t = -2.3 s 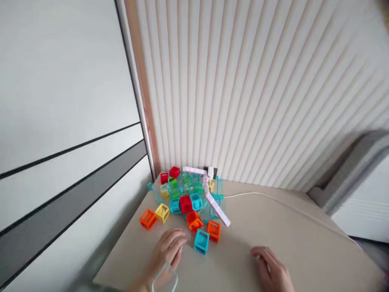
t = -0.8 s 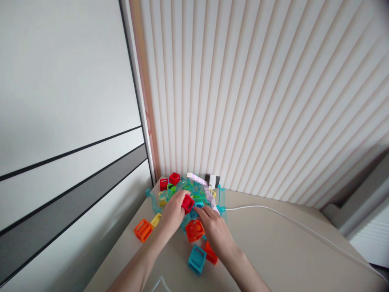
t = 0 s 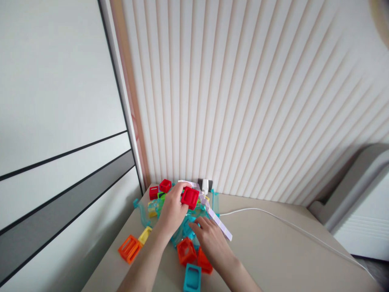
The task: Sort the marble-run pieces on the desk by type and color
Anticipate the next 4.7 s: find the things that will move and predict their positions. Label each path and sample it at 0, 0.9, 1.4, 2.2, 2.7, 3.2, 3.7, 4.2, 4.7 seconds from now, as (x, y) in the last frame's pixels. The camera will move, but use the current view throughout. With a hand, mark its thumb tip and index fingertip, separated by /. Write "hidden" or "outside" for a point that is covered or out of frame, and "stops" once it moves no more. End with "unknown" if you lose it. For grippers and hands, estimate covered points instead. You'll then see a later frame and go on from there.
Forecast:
red cube block: (190, 197) (218, 203) (217, 210) (218, 209) (242, 193) (240, 196) (232, 200) (226, 200) (226, 200)
red cube block: (165, 186) (165, 186) (167, 184) (164, 173) (214, 196) (221, 212) (222, 216) (212, 208) (212, 208)
left hand: (183, 198)/(191, 187) (185, 195)/(186, 177) (170, 188)/(167, 184) (166, 170)/(164, 167) (209, 190)/(211, 183) (218, 199)/(225, 201) (216, 198)/(219, 196) (221, 210)/(218, 191) (219, 210)/(220, 192)
right hand: (197, 231)/(190, 228) (221, 207)/(219, 197) (221, 216)/(219, 203) (222, 215)/(219, 201) (245, 197)/(244, 188) (243, 203)/(244, 192) (235, 205)/(235, 194) (230, 208)/(230, 189) (227, 207)/(229, 189)

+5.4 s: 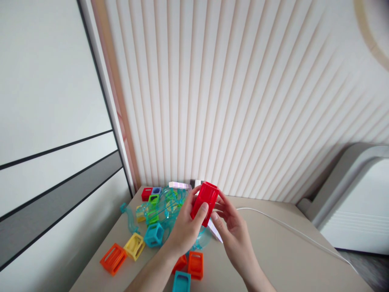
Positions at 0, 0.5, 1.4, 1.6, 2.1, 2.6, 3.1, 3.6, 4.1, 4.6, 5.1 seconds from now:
red cube block: (208, 195) (208, 197) (208, 203) (208, 203) (208, 199) (209, 201) (215, 203) (213, 206) (213, 209) (207, 212) (200, 215)
red cube block: (201, 213) (205, 218) (206, 227) (207, 227) (205, 220) (206, 221) (208, 220) (210, 227) (210, 230) (206, 234) (201, 234)
left hand: (207, 202)/(206, 187) (206, 202)/(205, 188) (199, 201)/(219, 214) (202, 202)/(220, 216) (207, 206)/(206, 192) (206, 210)/(202, 189) (178, 195)/(187, 183) (151, 190)/(150, 186) (154, 190)/(151, 188) (155, 189)/(152, 186) (155, 188)/(153, 185)
right hand: (214, 211)/(217, 190) (214, 211)/(215, 195) (219, 213)/(211, 212) (218, 213)/(210, 213) (213, 212)/(206, 199) (214, 214)/(206, 201) (218, 220)/(213, 202) (221, 225)/(216, 204) (220, 229)/(219, 205) (215, 233)/(215, 209) (208, 232)/(207, 209)

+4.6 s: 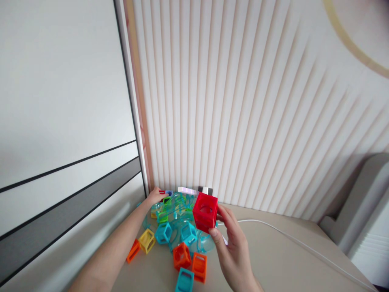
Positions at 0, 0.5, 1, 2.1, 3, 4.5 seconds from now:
red cube block: (205, 208) (200, 210) (197, 208) (197, 208) (243, 191) (229, 202)
red cube block: (204, 225) (199, 226) (199, 225) (199, 226) (231, 201) (213, 209)
red cube block: (162, 192) (162, 192) (164, 191) (166, 188) (204, 199) (197, 213)
left hand: (166, 193)/(164, 191) (167, 192)/(165, 189) (169, 193)/(168, 189) (166, 191)/(168, 186) (207, 195)/(204, 185) (210, 210)/(207, 208)
right hand: (212, 226)/(212, 205) (206, 225)/(206, 205) (204, 220)/(203, 204) (204, 219)/(203, 205) (245, 199)/(237, 194) (226, 212)/(220, 203)

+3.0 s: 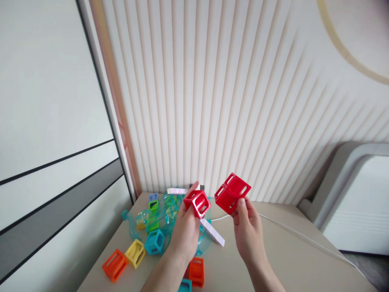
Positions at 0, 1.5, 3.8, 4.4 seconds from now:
red cube block: (238, 188) (225, 202) (220, 245) (196, 195)
red cube block: (226, 200) (208, 211) hidden (197, 215)
red cube block: (198, 203) (192, 220) hidden (198, 235)
left hand: (201, 197)/(197, 185) (205, 212)/(202, 211) (221, 238)/(221, 222) (188, 194)/(200, 194)
right hand: (241, 197)/(231, 191) (223, 213)/(215, 203) (212, 244)/(207, 218) (203, 212)/(199, 203)

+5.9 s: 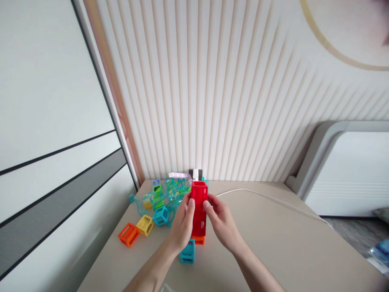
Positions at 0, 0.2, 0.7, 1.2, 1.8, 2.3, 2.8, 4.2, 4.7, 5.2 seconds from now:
red cube block: (199, 192) (206, 187) (204, 189) (203, 192) (216, 196) (211, 199) (208, 220) (278, 174) (274, 171) (271, 168)
red cube block: (199, 211) (202, 205) (203, 209) (200, 210) (206, 209) (201, 213) (195, 221) (274, 180) (271, 177) (268, 174)
red cube block: (199, 228) (199, 222) (203, 227) (200, 226) (196, 221) (192, 225) (187, 223) (271, 185) (267, 180) (265, 179)
left hand: (192, 195)/(198, 189) (192, 202)/(197, 194) (201, 214)/(201, 202) (200, 213)/(198, 201) (195, 216)/(194, 203) (197, 216)/(197, 206) (191, 237)/(191, 212) unknown
right hand: (204, 198)/(199, 193) (211, 195)/(202, 194) (211, 198)/(203, 195) (208, 204)/(204, 194) (209, 213)/(204, 205) (203, 228)/(199, 208) (199, 237)/(195, 219) (274, 180)/(278, 179) (269, 176)/(273, 174) (238, 189)/(243, 178)

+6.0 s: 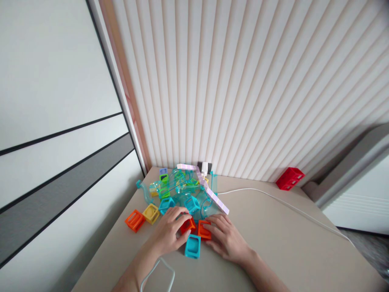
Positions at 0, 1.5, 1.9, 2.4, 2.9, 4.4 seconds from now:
orange cube block: (204, 230) (217, 224) (221, 238) (214, 256) (207, 251) (209, 238)
turquoise cube block: (193, 247) (193, 247) (193, 247) (202, 238) (201, 234) (206, 222)
left hand: (188, 229)/(192, 219) (186, 228)/(194, 220) (186, 228)/(194, 216) (186, 233)/(196, 220) (189, 235)/(195, 229) (194, 234)/(193, 225)
right hand: (208, 242)/(202, 227) (213, 229)/(208, 226) (222, 248)/(216, 243) (224, 267)/(213, 256) (215, 257)/(207, 249) (218, 239)/(209, 235)

